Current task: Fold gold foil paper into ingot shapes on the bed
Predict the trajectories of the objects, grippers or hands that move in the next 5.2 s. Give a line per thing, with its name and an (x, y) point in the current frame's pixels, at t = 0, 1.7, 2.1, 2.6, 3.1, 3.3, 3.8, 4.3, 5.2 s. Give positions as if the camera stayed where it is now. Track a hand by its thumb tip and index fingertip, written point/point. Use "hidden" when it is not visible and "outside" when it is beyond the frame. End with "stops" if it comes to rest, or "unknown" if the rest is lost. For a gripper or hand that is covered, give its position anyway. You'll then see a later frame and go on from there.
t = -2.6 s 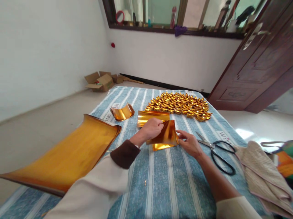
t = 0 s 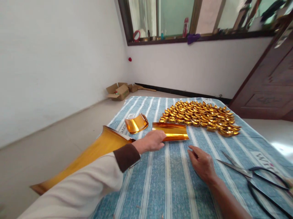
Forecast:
gold foil sheet with white back: hidden (185, 172) (181, 166) (181, 163) (181, 163) (181, 162) (180, 163) (182, 162) (184, 163)
right hand: (190, 151)/(187, 147) (203, 186)/(203, 187) (196, 170)/(195, 157) (196, 170)/(194, 161) (197, 166)/(194, 164) (197, 165)/(194, 163) (198, 166)/(196, 168) (190, 173)/(194, 176) (203, 176)/(201, 171)

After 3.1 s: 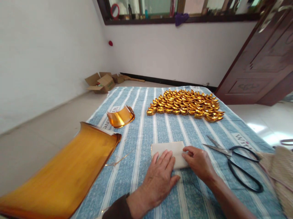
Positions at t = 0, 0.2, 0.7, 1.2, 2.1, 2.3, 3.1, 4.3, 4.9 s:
black-handled scissors: (232, 158) (232, 158) (232, 158) (232, 158) (232, 158) (232, 158) (232, 158) (217, 160) (209, 157)
gold foil sheet with white back: (168, 153) (168, 153) (168, 153) (169, 151) (170, 151) (171, 151) (171, 153) (174, 153) (175, 155)
left hand: (180, 178)/(176, 160) (180, 177)/(176, 159) (181, 180)/(176, 160) (180, 184)/(176, 159) (168, 164)/(170, 152) (161, 163)/(165, 151) (151, 168)/(158, 152) (176, 151)/(174, 136) (176, 150)/(182, 138)
right hand: (184, 154)/(182, 152) (184, 153)/(181, 151) (185, 153)/(183, 156) (178, 161)/(181, 164) (190, 162)/(187, 158) (190, 161)/(188, 157) (203, 163)/(196, 158) (224, 170)/(231, 175) (220, 166)/(221, 167)

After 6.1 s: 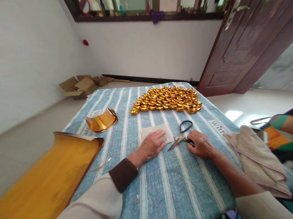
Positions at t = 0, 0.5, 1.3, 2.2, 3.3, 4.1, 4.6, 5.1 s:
black-handled scissors: (182, 137) (182, 138) (183, 139) (185, 143) (183, 145) (179, 145) (178, 146) (175, 144)
left hand: (165, 144)/(167, 140) (166, 141)/(168, 135) (167, 142)/(169, 133) (168, 142)/(170, 134) (169, 142)/(171, 134) (167, 139)/(170, 132) (165, 141)/(167, 132) (164, 139)/(168, 133)
right hand: (188, 141)/(189, 143) (185, 142)/(188, 145) (186, 144)/(182, 139) (190, 149)/(185, 145) (188, 151)/(183, 146) (183, 151)/(179, 147) (183, 151)/(179, 147) (179, 148)/(176, 145)

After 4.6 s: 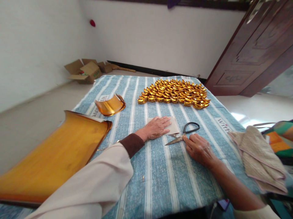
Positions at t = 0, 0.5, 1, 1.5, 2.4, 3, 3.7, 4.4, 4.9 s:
black-handled scissors: (183, 136) (179, 134) (181, 137) (175, 135) (174, 139) (171, 140) (168, 144) (210, 127) (208, 131)
left hand: (169, 131)/(171, 124) (169, 129)/(172, 124) (169, 129)/(172, 124) (169, 129)/(172, 124) (170, 129)/(173, 124) (170, 128)/(172, 124) (170, 128)/(173, 124) (170, 137)/(168, 128) (162, 129)/(165, 129)
right hand: (187, 142)/(183, 138) (183, 139)/(179, 136) (185, 143)/(181, 140) (180, 140)/(175, 137) (178, 145)/(174, 142) (175, 145)/(171, 142) (173, 149)/(168, 146) (207, 126)/(207, 128) (182, 130)/(172, 122)

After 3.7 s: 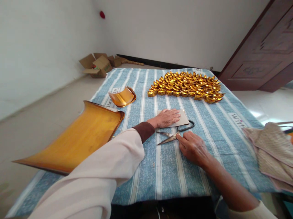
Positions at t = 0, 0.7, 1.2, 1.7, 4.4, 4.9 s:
black-handled scissors: (176, 135) (221, 121) (220, 125) stops
gold foil sheet with white back: (174, 119) (171, 117) (168, 117) (164, 125) hidden hidden
small gold foil piece: hidden hidden hidden (178, 118) (120, 100) (120, 100)
left hand: (178, 120)/(181, 116) (178, 129)/(176, 120) (171, 120)/(173, 120) (163, 113)/(163, 118) unknown
right hand: (181, 140)/(176, 137) (217, 120)/(217, 122) (191, 122)/(181, 115) (183, 120)/(177, 117) unknown

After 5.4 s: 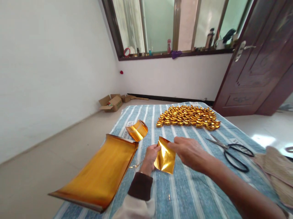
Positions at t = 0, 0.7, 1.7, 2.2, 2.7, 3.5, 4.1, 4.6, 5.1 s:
gold foil sheet with white back: (165, 156) (171, 166) (179, 154) (179, 151) (178, 155) stops
left hand: (163, 144)/(164, 148) (171, 155)/(171, 156) (163, 158)/(171, 157) (170, 158)/(173, 160) (170, 157)/(170, 159) (187, 178)/(186, 164) stops
right hand: (175, 148)/(171, 153) (186, 155)/(176, 156) (192, 155)/(187, 155) (190, 155)/(188, 157) (189, 154)/(189, 156) (190, 154)/(189, 152) (190, 152)/(189, 152) (189, 152)/(189, 154) (189, 152)/(189, 155)

